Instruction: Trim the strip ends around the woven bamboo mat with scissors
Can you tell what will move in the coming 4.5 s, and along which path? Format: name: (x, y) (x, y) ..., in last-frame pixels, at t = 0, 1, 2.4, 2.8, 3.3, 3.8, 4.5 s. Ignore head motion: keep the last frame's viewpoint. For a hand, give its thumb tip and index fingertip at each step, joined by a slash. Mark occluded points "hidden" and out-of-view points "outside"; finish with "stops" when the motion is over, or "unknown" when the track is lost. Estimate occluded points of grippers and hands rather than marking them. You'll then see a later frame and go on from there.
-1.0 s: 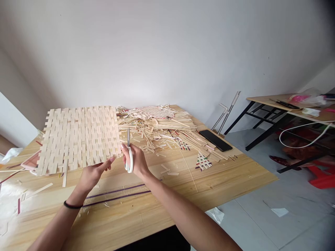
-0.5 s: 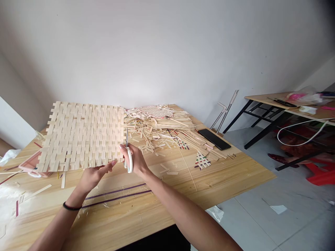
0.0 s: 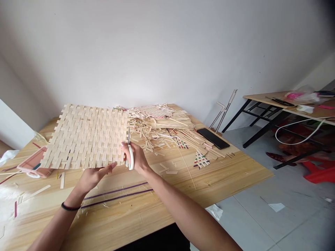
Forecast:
woven bamboo mat: (88, 136) (89, 137) (95, 135) (96, 136) (94, 134) (98, 134) (100, 136)
white-handled scissors: (130, 151) (130, 150) (136, 146) (136, 146) (137, 144) (140, 143) (141, 141)
right hand: (121, 143)/(123, 152) (121, 142)/(124, 153) (128, 136)/(130, 147) (130, 136)/(130, 148) (130, 135)/(132, 146) (133, 132)/(133, 142) (136, 131)/(135, 141)

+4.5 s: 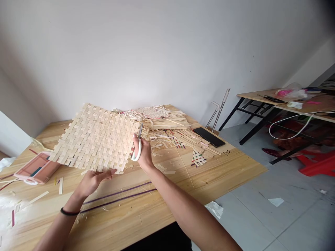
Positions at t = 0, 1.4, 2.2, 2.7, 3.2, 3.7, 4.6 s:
woven bamboo mat: (97, 139) (78, 140) (85, 144) (76, 143) (77, 138) (72, 138) (79, 131)
white-handled scissors: (139, 143) (129, 154) (129, 154) (126, 155) (126, 152) (125, 156) (125, 160)
left hand: (116, 170)/(112, 179) (109, 160)/(101, 175) (108, 162)/(103, 175) (105, 159)/(99, 173) (105, 159)/(100, 173) (105, 158)/(99, 173) (103, 158)/(101, 171)
right hand: (133, 134)/(133, 143) (118, 146)/(125, 157) (121, 143)/(121, 152) (124, 159)/(125, 153) (126, 154)/(125, 147) (124, 159)/(123, 153) (124, 160)/(122, 155)

